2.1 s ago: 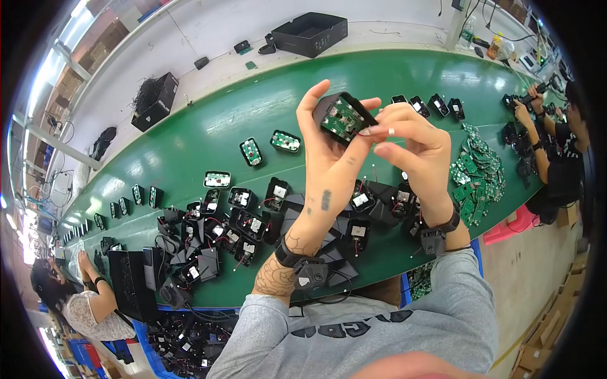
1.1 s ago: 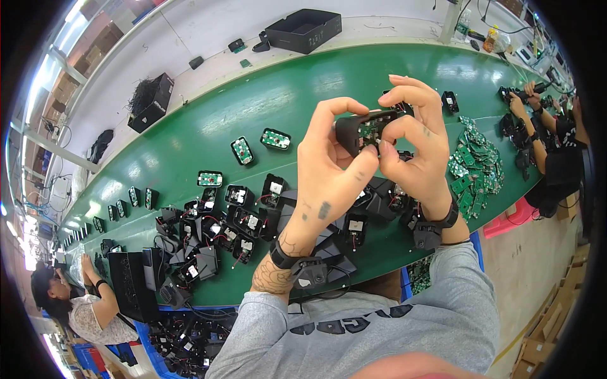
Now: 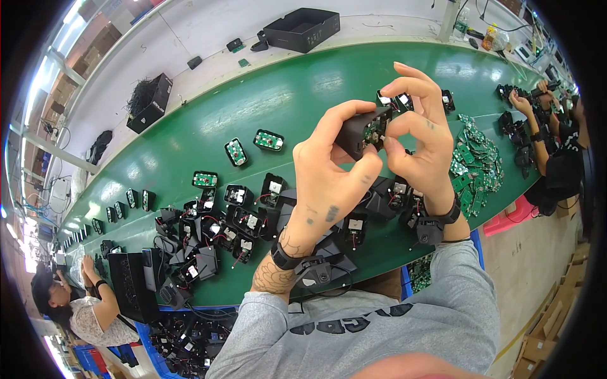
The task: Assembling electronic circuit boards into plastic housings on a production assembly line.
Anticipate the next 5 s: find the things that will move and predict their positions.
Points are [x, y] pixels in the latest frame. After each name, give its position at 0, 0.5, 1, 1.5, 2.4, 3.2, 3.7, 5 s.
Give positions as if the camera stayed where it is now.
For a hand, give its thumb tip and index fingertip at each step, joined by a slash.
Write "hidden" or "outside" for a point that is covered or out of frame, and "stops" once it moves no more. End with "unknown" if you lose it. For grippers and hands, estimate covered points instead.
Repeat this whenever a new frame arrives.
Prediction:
black housing with green circuit board: [364, 132] [365, 134] [357, 131] [353, 146] [352, 121] [355, 122] [292, 132] [260, 140]
black plastic housing: [385, 98] [385, 98] [385, 98] [385, 98] [385, 98] [385, 98] [385, 98] [354, 113]
left hand: [372, 146]/[367, 107] [374, 150]/[370, 111] [352, 137]/[358, 112] [345, 140]/[361, 134] [359, 133]/[348, 96] [363, 133]/[352, 98] [287, 135]/[280, 119] [316, 130]/[300, 119]
right hand: [393, 140]/[396, 139] [390, 140]/[394, 140] [384, 129]/[384, 119] [389, 148]/[377, 139] [374, 125]/[375, 115] [378, 126]/[378, 116] [395, 89]/[397, 86] [362, 115]/[364, 110]

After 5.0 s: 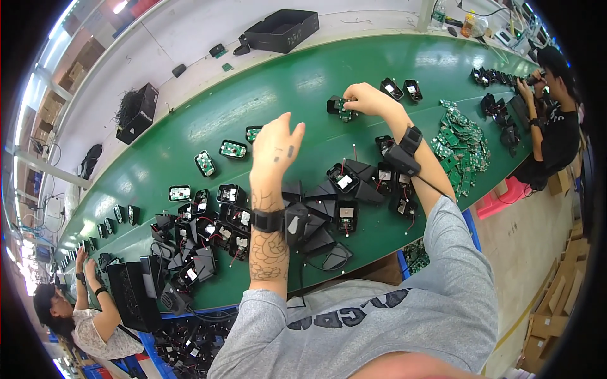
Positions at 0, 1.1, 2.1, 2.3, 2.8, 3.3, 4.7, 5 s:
black plastic housing: [336, 105] [226, 214] [315, 224] [314, 241] [313, 244] [313, 245] [330, 247] [323, 247]
green circuit board: [345, 111] [335, 178] [335, 239] [352, 246] [346, 251] [336, 245] [339, 241] [329, 241]
left hand: [302, 125]/[285, 116] [267, 176]/[259, 136] [330, 233]/[306, 206] [305, 230]/[303, 211] [298, 227]/[312, 213] [303, 230]/[314, 217] [343, 255]/[329, 210] [335, 249]/[324, 218]
right hand: [346, 108]/[348, 104] [340, 170]/[316, 161] [343, 234]/[331, 234] [360, 236]/[347, 241] [354, 244]/[353, 225] [343, 237]/[341, 220] [338, 241]/[332, 216] [334, 240]/[329, 214]

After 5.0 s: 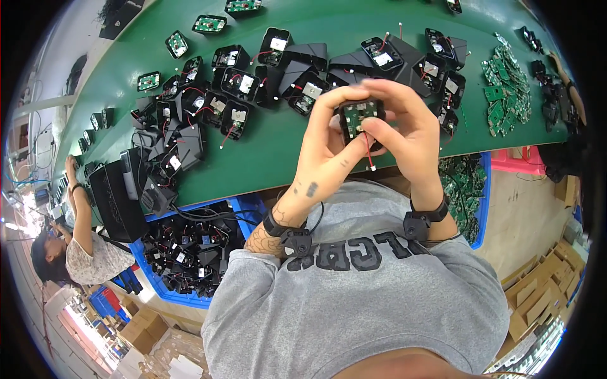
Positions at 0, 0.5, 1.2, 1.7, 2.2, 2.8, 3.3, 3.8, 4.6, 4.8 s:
black plastic housing: [362, 123] [366, 129] [369, 128] [362, 122] [354, 126] [353, 128] [356, 118] [360, 110] [381, 117] [379, 127]
green circuit board: [361, 121] [362, 123] [369, 127] [361, 122] [363, 126] [366, 128] hidden hidden [381, 117] [378, 127]
left hand: [368, 135]/[362, 89] [366, 141]/[372, 87] [368, 134]/[362, 104] [363, 133]/[346, 100] [358, 139]/[341, 105] [361, 142]/[346, 112] [372, 135]/[351, 103] [380, 133]/[356, 99] [389, 132]/[374, 89] [372, 135]/[378, 108]
right hand: [368, 122]/[366, 87] [373, 149]/[368, 138] [401, 122]/[388, 113] [394, 126]/[381, 125] [377, 141]/[380, 139] [378, 146]/[386, 143] [383, 129]/[383, 120] [389, 121]/[389, 116] [421, 138]/[429, 123] [425, 164]/[423, 154]

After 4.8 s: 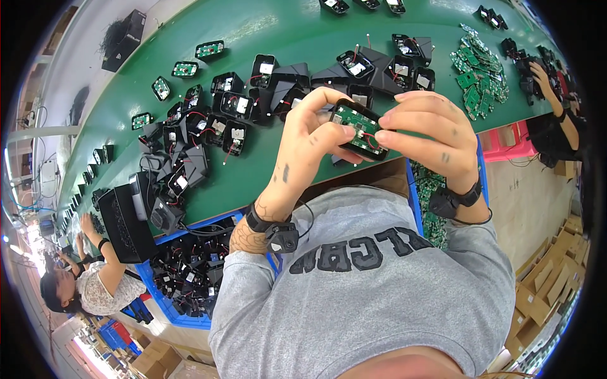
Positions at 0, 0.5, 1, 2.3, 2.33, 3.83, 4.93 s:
black plastic housing: [361, 129] [350, 117] [354, 67] [246, 33] stops
green circuit board: [359, 129] [364, 117] [358, 69] [246, 32] stops
black plastic housing: [334, 4] [334, 4] [334, 4] outside outside [356, 110] [364, 119]
green circuit board: hidden hidden hidden [466, 73] [466, 72] [371, 138] [368, 120]
left hand: [348, 128]/[351, 107] [361, 134]/[338, 98] [365, 76]/[352, 46] outside outside [366, 126]/[358, 80] [381, 145]/[351, 81]
right hand: [398, 143]/[391, 132] [374, 129]/[378, 118] [373, 128]/[375, 74] [469, 76]/[470, 69] [471, 76]/[472, 69] [382, 124]/[378, 108] [375, 113]/[377, 89]

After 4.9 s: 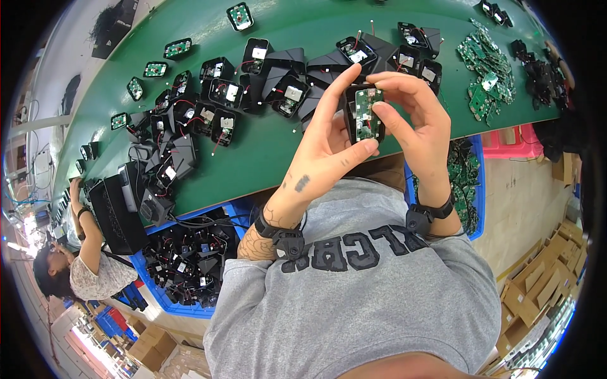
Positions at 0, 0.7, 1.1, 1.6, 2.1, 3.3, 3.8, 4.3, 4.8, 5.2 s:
black plastic housing: [363, 114] [380, 121] [356, 106] [368, 114] [351, 119] [355, 118] [357, 127] [362, 97] [339, 22] outside
green circuit board: [368, 115] [379, 121] [354, 105] [365, 112] [355, 119] [352, 118] [354, 126] [363, 98] [342, 24] [258, 1]
left hand: [382, 144]/[352, 70] [384, 143]/[361, 70] [372, 127]/[348, 75] [381, 139]/[358, 89] [354, 132]/[351, 94] [337, 114]/[353, 117] [338, 118]/[355, 121] [354, 114]/[346, 80] [327, 33]/[318, 12] outside
right hand: [376, 108]/[380, 82] [378, 118]/[367, 84] [371, 115]/[377, 75] [375, 115]/[375, 111] [373, 130]/[377, 127] [383, 134]/[371, 118] [391, 140]/[374, 128] [362, 110]/[368, 100] [414, 108]/[413, 87] [471, 100]/[482, 97]

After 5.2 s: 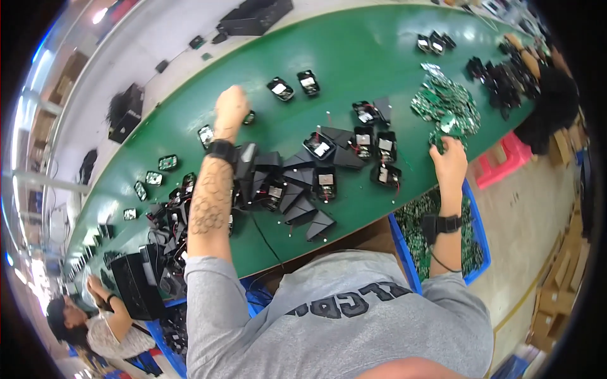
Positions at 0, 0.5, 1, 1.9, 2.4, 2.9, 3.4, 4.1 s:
black plastic housing: [280, 90] [282, 91] [319, 171] [320, 191] [323, 196] [325, 191] [347, 201] [325, 186]
green circuit board: [440, 140] [438, 137] [372, 166] [333, 185] [336, 189] [334, 186] [344, 200] [323, 186]
left hand: [242, 102]/[239, 101] [284, 90]/[279, 80] [332, 176]/[323, 141] [344, 209]/[319, 152] [346, 212]/[318, 153] [343, 209]/[318, 150] [347, 218]/[335, 166] [346, 202]/[326, 166]
right hand: [435, 146]/[444, 138] [433, 134]/[436, 121] [379, 152]/[376, 141] [340, 175]/[338, 161] [345, 177]/[344, 164] [337, 183]/[335, 153] [342, 204]/[338, 174] [341, 191]/[336, 188]

